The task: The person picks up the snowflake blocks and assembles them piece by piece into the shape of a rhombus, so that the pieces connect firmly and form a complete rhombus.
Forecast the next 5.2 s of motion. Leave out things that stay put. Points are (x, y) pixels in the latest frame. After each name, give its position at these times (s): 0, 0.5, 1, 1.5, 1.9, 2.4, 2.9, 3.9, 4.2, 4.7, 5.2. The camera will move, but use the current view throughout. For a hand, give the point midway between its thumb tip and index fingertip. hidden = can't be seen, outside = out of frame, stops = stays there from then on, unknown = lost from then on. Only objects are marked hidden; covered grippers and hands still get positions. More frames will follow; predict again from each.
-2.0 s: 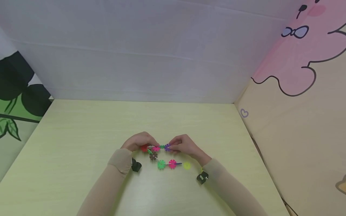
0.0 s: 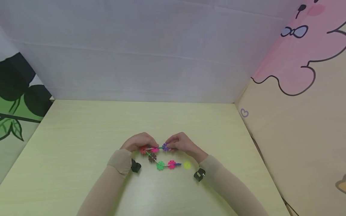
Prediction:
yellow snowflake block: (187, 165) (187, 165) (187, 165) (187, 165) (187, 165) (187, 165) (187, 165) (189, 160) (187, 152) (174, 144) (169, 145)
right hand: (162, 145) (160, 143) (158, 141) (170, 140) (183, 149) (183, 162) (182, 166) (185, 159) (183, 150) (171, 143) (167, 144)

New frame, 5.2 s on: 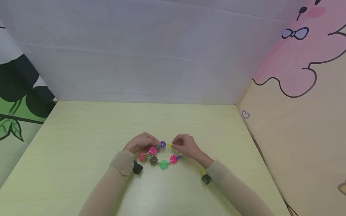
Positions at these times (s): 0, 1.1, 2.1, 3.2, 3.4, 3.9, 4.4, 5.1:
right hand: (167, 145) (164, 146) (164, 146) (163, 145) (163, 144) (163, 144) (164, 144) (182, 146)

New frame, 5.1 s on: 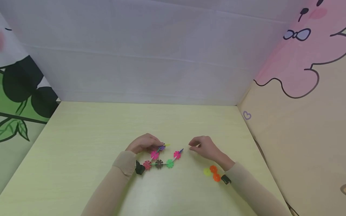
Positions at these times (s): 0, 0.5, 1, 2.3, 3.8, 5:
yellow snowflake block: (207, 172) (207, 172) (205, 171) (201, 155) (174, 142) (172, 142)
right hand: (185, 147) (197, 166) (198, 170) (197, 154) (171, 140) (168, 139)

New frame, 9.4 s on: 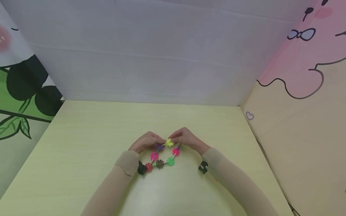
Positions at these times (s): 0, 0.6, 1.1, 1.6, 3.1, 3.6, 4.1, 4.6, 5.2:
orange snowflake block: hidden hidden (215, 170) (215, 170) (214, 164) (197, 145) (184, 138) (175, 137) (172, 138)
right hand: (165, 140) (164, 138) (179, 136) (204, 155) (209, 162) (192, 143) (178, 136) (171, 135) (168, 137)

